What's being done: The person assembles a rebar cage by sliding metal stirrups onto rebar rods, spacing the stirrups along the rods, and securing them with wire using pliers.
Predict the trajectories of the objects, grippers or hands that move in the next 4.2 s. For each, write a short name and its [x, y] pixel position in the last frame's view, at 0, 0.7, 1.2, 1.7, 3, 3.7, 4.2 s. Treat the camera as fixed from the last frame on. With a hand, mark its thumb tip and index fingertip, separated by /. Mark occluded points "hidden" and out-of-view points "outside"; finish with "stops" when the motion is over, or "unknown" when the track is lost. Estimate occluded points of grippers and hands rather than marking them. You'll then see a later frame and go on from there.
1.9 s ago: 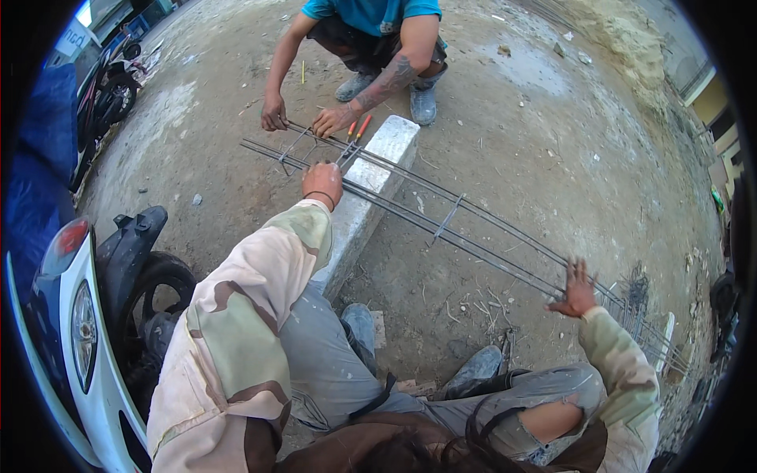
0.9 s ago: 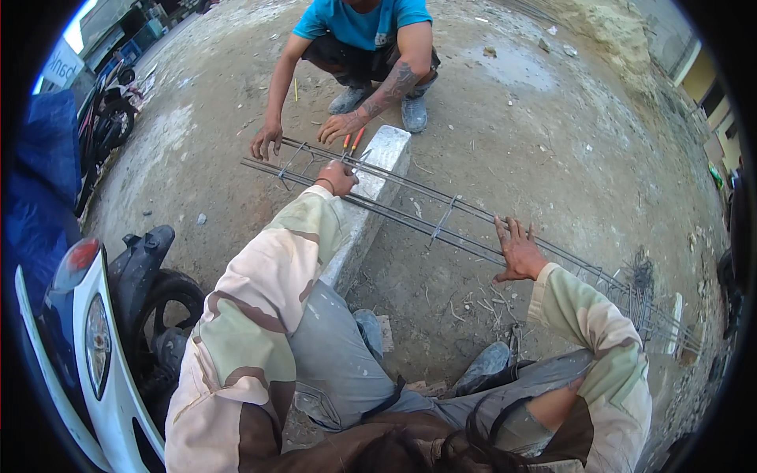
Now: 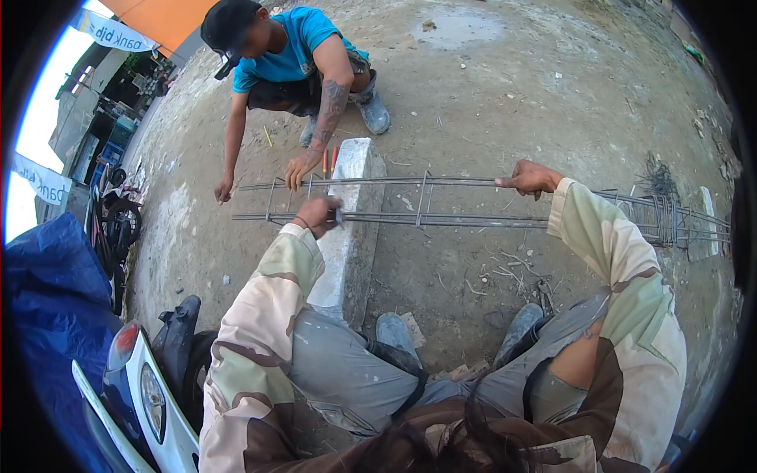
long steel rebar rods: [455, 202] [447, 206] [442, 210] [462, 208] [465, 205] [537, 216] [538, 217]
square metal stirrup: [310, 189] [318, 196] [319, 204] [323, 195] [388, 223] stops
square metal stirrup: [336, 199] [402, 215] stops
left hand: [342, 199]/[343, 203] [333, 202]/[325, 201] [315, 218]/[308, 220] [325, 190]/[329, 192] [336, 212]/[332, 208] [350, 226]/[339, 221] [366, 231]/[353, 225]
right hand: [500, 184]/[528, 191] [491, 174]/[508, 168] [529, 231]/[520, 187] [536, 224]/[524, 187] [493, 228]/[487, 214] [484, 258]/[483, 251] [524, 217]/[527, 185]

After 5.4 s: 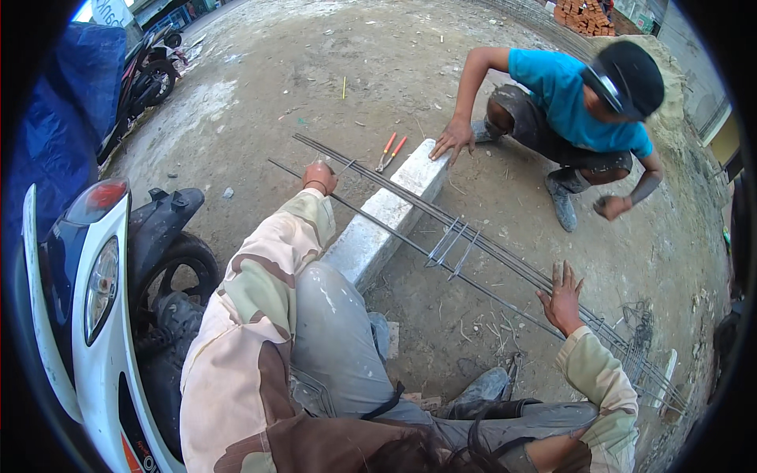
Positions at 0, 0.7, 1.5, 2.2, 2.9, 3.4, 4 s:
long steel rebar rods: [473, 251] [485, 260] [480, 260] [480, 260] [489, 261] stops
square metal stirrup: [331, 173] [356, 176] [349, 183] stops
square metal stirrup: [444, 240] [444, 240] [404, 217] [412, 222] stops
left hand: [333, 178]/[329, 174] [383, 188]/[374, 183] [394, 221]/[380, 220] [330, 275]/[310, 255] [480, 300]/[478, 308] [487, 283]/[491, 284] [493, 285]/[499, 288]
right hand: [541, 294]/[558, 265] [528, 292]/[545, 261] [513, 294]/[531, 258] [536, 293]/[555, 264] [550, 276]/[554, 292] [548, 289]/[553, 299] [552, 293]/[559, 303]

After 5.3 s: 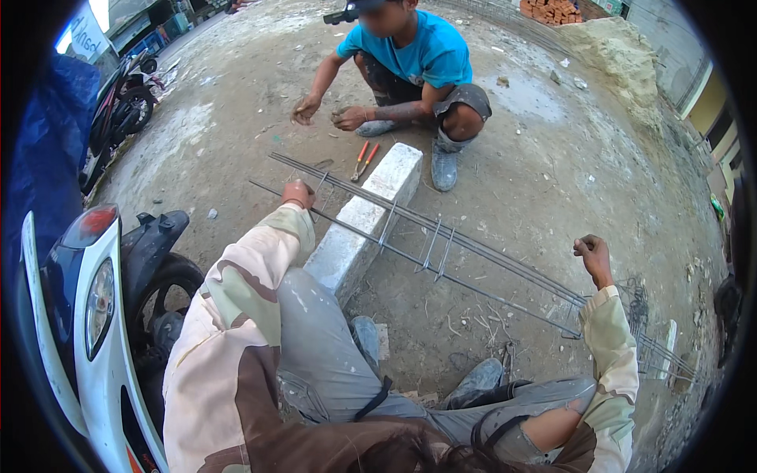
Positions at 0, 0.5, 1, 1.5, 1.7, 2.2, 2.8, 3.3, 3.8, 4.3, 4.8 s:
long steel rebar rods: [467, 254] [473, 255] [470, 258] [489, 271] stops
square metal stirrup: [432, 244] [432, 244] [432, 244] [432, 244] [441, 244] [436, 245] [446, 252] [441, 249] [444, 252] [459, 255] [459, 255]
square metal stirrup: [446, 253] [446, 253] [446, 253] [446, 253] [454, 254] [485, 274] [515, 289] stops
square metal stirrup: hidden hidden hidden hidden hidden hidden [582, 310] [578, 311] [554, 303] [563, 315] [563, 315]
left hand: [315, 198]/[311, 193] [335, 180]/[326, 181] [375, 228]/[365, 222] [404, 248]/[410, 209] [414, 262]/[436, 205] [421, 273]/[438, 220] [430, 277]/[454, 227] [412, 249]/[419, 185] [421, 279]/[460, 234] [428, 288]/[466, 237] [417, 274]/[446, 214]
right hand: [578, 242]/[579, 246] [577, 258]/[580, 264] [559, 263]/[566, 265] [483, 279]/[494, 239] [433, 286]/[449, 224] [468, 299]/[489, 242] [502, 314]/[524, 256] [548, 306]/[577, 249] [512, 329]/[540, 269] [504, 318]/[529, 264] [552, 341]/[589, 300]

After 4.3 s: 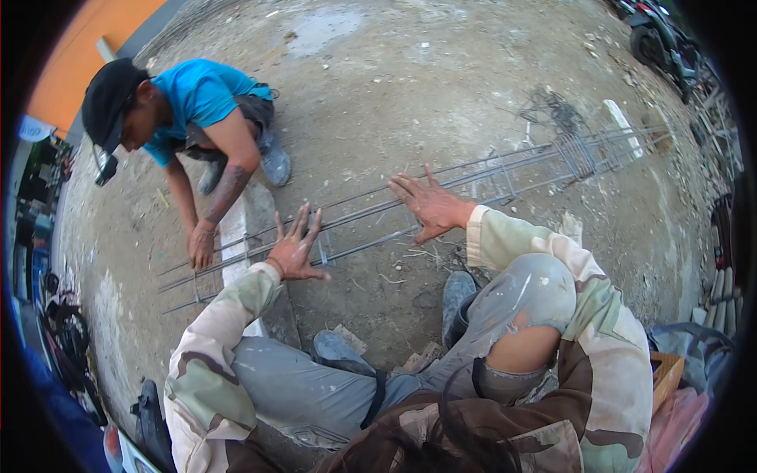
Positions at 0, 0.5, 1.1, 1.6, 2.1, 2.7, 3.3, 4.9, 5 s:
square metal stirrup: [413, 213] [413, 213] [413, 213] [415, 206] [399, 217] [393, 208] stops
left hand: [328, 279]/[318, 212] [308, 279]/[285, 212] [285, 270]/[251, 208] [333, 304]/[334, 247] [327, 304]/[317, 248] [202, 248]/[162, 214] [214, 264]/[178, 225] [227, 290]/[214, 250] [250, 312]/[244, 272]
right hand: [416, 245]/[393, 182] [487, 219]/[489, 154] [449, 229]/[456, 162] [419, 247]/[394, 180] [398, 253]/[379, 188] [566, 170]/[571, 162] [541, 174]/[540, 171] [522, 241]/[522, 238] [474, 277]/[472, 272]

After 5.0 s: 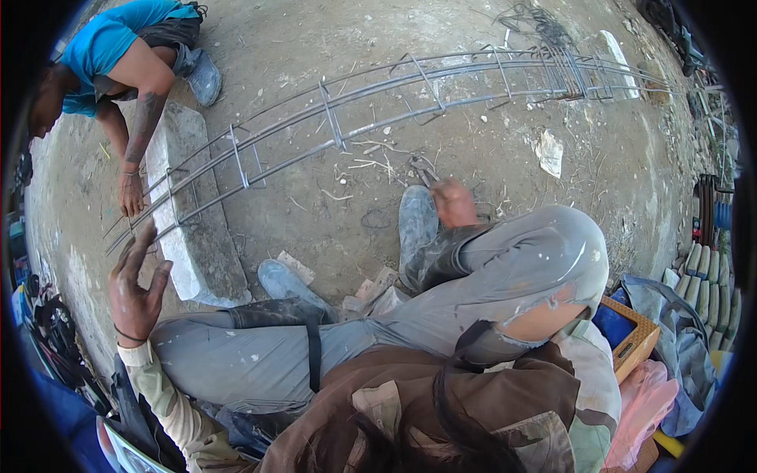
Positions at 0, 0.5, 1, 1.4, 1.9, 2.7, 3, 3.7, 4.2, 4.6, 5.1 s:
thin looped tie wire: [376, 219] [376, 217] [351, 240] [320, 249] [291, 226] [305, 244] [306, 238] [275, 154] [266, 179] [263, 178] [262, 172]
left hand: [164, 267]/[149, 222] [321, 299]/[311, 260] [311, 221]/[337, 222] [294, 224]/[318, 203] [271, 245]/[292, 228] [301, 237]/[304, 249] [293, 223]/[306, 216] [264, 194]/[265, 190] [270, 183]/[269, 177] [264, 178]/[264, 185] [269, 170]/[273, 167]
right hand: [435, 194]/[434, 188] [382, 210]/[386, 198] [354, 233]/[349, 220] [327, 244]/[311, 238] [272, 176]/[283, 180] [265, 203]/[274, 203] [268, 205]/[277, 206] [275, 153]/[277, 143] [255, 171]/[255, 159] [251, 165]/[256, 160] [245, 165]/[252, 157]

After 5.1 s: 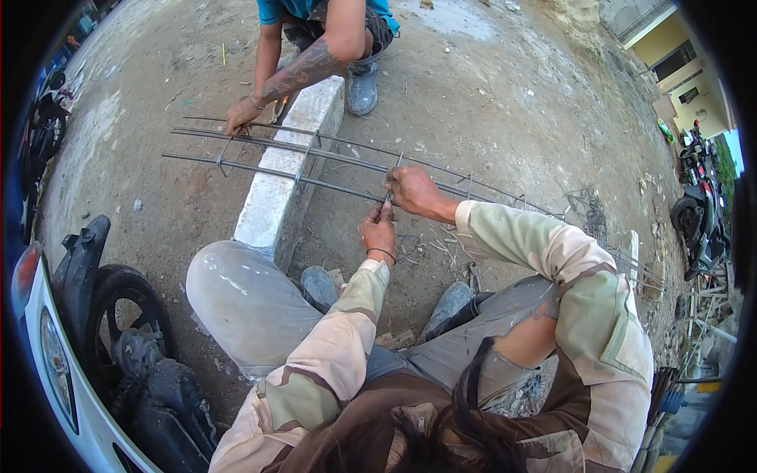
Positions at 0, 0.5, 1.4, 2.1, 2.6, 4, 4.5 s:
thin looped tie wire: [389, 201] [383, 209] [389, 216] [391, 217] [383, 217] [394, 213] [396, 202]
right hand: [388, 186]/[396, 186] [388, 201]/[392, 197] [396, 210]/[394, 209] [399, 212]/[396, 211] [388, 209]/[386, 206] [413, 209]/[415, 201] [398, 194]/[410, 189]

